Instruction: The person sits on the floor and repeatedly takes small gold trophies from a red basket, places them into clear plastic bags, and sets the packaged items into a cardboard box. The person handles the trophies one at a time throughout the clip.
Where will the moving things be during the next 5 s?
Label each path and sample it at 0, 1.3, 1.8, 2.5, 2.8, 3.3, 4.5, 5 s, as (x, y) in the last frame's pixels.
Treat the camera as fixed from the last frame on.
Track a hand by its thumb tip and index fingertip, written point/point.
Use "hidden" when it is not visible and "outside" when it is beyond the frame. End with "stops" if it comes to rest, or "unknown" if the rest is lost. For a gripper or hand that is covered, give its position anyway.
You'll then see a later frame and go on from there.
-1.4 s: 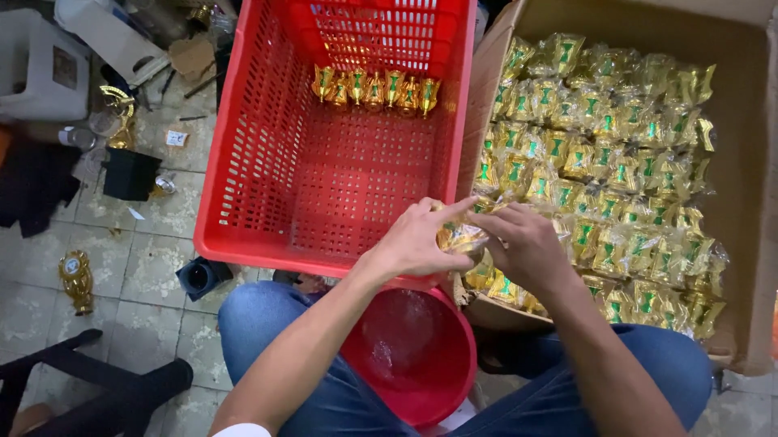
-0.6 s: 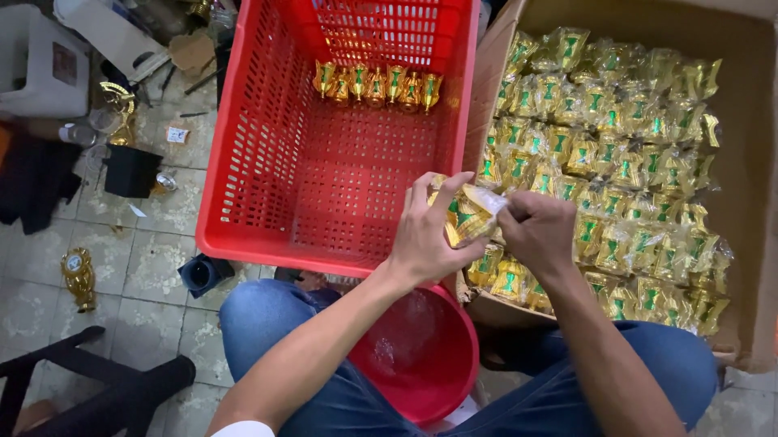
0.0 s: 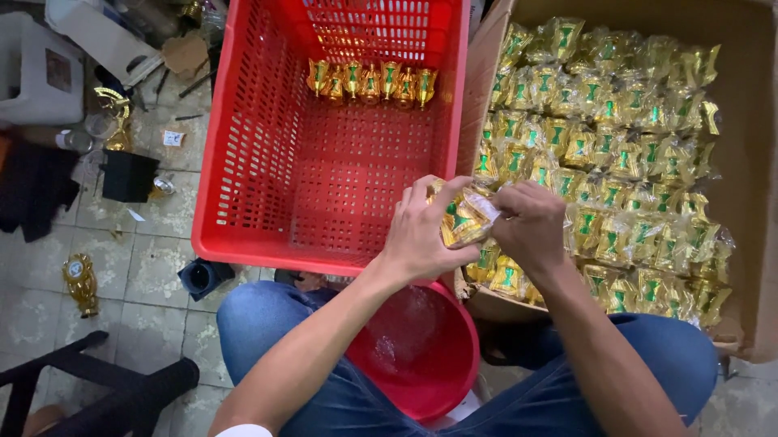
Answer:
gold trophy wrapped in clear plastic: (467, 215) (462, 209) (462, 199) (611, 141) (597, 184) (575, 175) hidden hidden
left hand: (485, 249)/(470, 181) (480, 242)/(459, 169) (489, 225)/(450, 161) (472, 184)/(447, 145) (466, 168)/(445, 137) (465, 162)/(449, 139) (346, 149)/(318, 112) unknown
right hand: (492, 198)/(496, 215) (484, 200)/(481, 183) (456, 231)/(484, 165) (614, 159)/(636, 155) (607, 182)/(629, 168) (587, 197)/(567, 176) (538, 161)/(535, 149) (379, 367)/(405, 330)

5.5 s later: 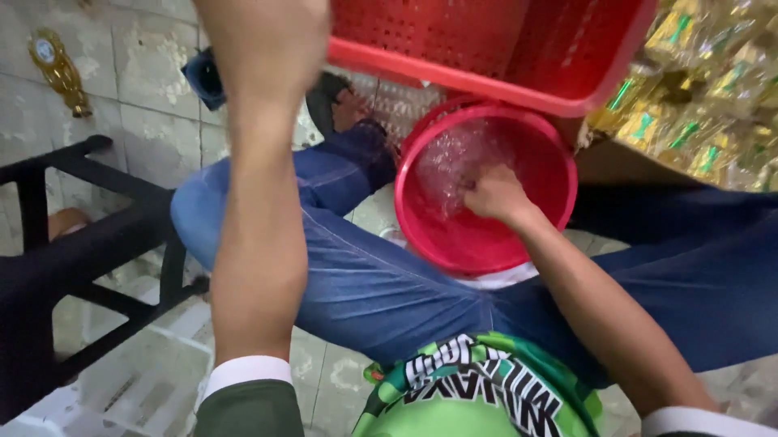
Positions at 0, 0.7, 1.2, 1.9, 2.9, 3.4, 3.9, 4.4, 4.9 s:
clear plastic bag: (452, 176) outside outside outside outside outside outside outside outside
right hand: (456, 191)/(465, 187) outside outside outside outside outside outside outside outside

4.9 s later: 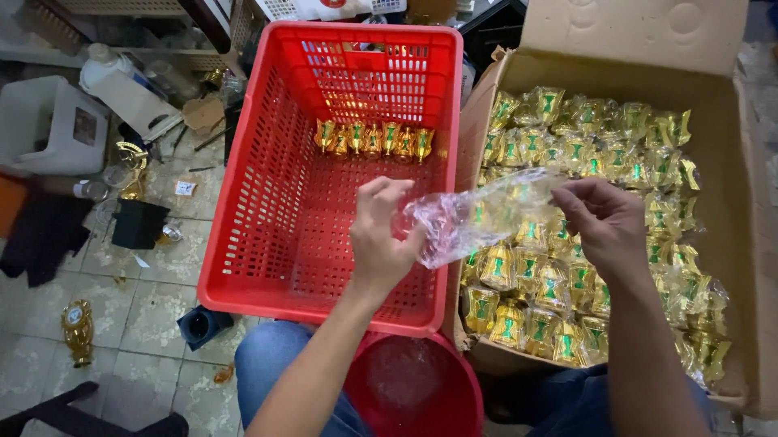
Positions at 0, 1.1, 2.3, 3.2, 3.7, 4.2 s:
clear plastic bag: (480, 215) (468, 213) (487, 298) (400, 259) (393, 257) (385, 255)
left hand: (421, 211)/(411, 187) (435, 249)/(423, 246) (496, 330)/(485, 251) (405, 259)/(414, 238) unknown
right hand: (558, 193)/(555, 196) (515, 227)/(518, 231) (495, 258)/(497, 275) (402, 154)/(411, 153) (392, 159)/(425, 148) (393, 155)/(427, 150)

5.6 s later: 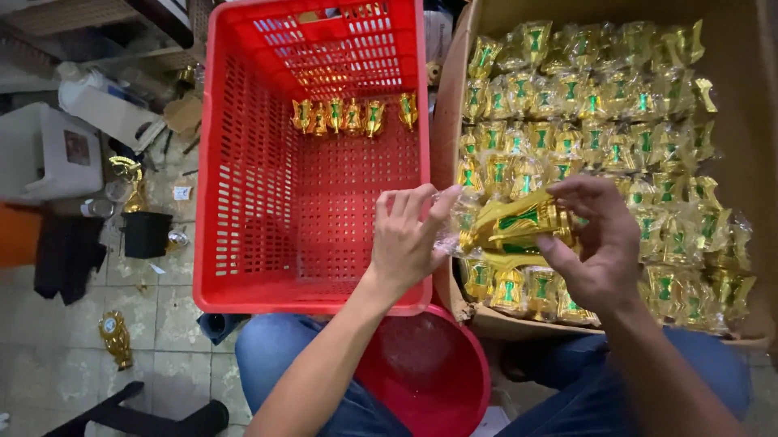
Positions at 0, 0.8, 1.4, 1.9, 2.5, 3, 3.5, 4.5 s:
clear plastic bag: (452, 225) (442, 231) (451, 230) (443, 247) (453, 262) (440, 311) (462, 313) (452, 337)
small gold trophy with green emblem: (515, 227) (512, 225) (507, 221) (499, 243) (474, 243) (457, 249) (467, 252) (443, 299)
left hand: (454, 231)/(453, 189) (467, 239)/(461, 193) (467, 237)/(458, 188) (468, 268)/(477, 202) (491, 277)/(471, 200) (463, 249)/(460, 208) (441, 233)/(442, 229) (416, 252)/(431, 249)
right hand: (537, 231)/(555, 195) (518, 234)/(541, 203) (530, 228)/(542, 189) (513, 262)/(502, 230) (479, 269)/(475, 215) (488, 256)/(494, 255) (504, 231)/(508, 240) (482, 243)/(481, 244)

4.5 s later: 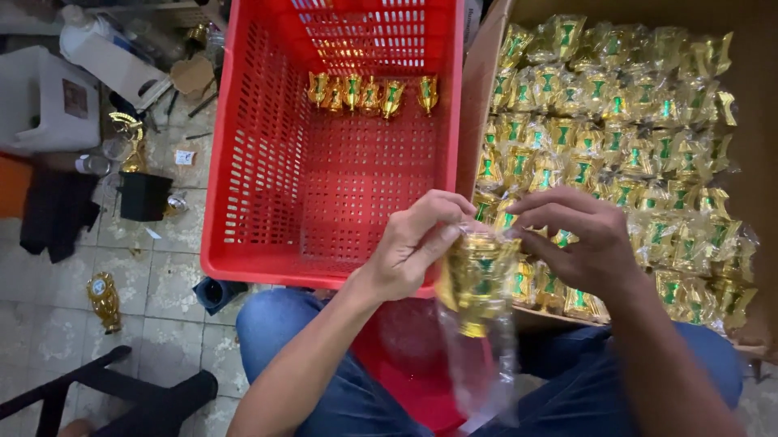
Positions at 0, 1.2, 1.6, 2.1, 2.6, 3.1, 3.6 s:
clear plastic bag: (480, 318) (463, 258) (472, 261) (481, 246) (494, 275) (464, 214) (440, 235)
small gold trophy with green emblem: (479, 279) (459, 263) (463, 273) (463, 266) (447, 291) (437, 254) (447, 265)
left hand: (455, 230)/(468, 228) (445, 260)/(432, 256) (448, 263)/(453, 266) (473, 276)/(470, 245) (468, 314)/(472, 248) (449, 249)/(446, 218) (435, 251)/(425, 197)
right hand: (515, 228)/(516, 229) (497, 228)/(507, 238) (472, 293)/(473, 283) (485, 279)/(508, 268) (520, 233)/(517, 232) (489, 271)/(486, 237) (432, 274)/(437, 257)

